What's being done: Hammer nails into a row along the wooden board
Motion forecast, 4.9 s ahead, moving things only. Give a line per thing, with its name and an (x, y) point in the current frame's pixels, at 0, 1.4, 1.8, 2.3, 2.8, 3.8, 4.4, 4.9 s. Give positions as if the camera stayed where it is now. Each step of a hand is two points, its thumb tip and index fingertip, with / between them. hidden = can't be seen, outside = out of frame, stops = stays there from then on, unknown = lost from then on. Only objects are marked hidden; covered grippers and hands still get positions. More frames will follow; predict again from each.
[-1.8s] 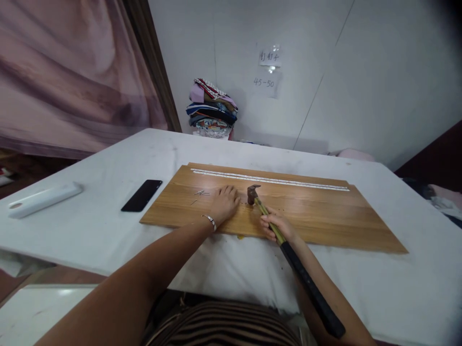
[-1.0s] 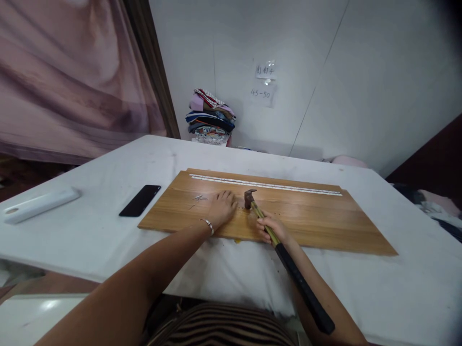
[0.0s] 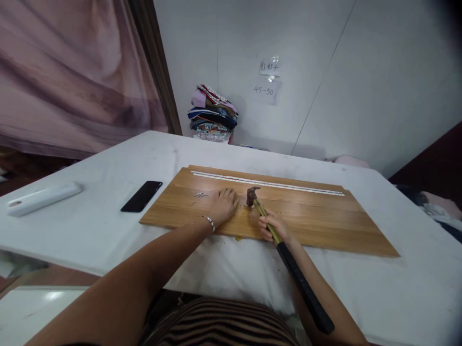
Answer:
right hand: (258, 219)/(257, 212) (257, 219)/(252, 207) (257, 219)/(251, 206) (257, 219)/(250, 206) (257, 219)/(252, 208) (258, 220)/(255, 211) stops

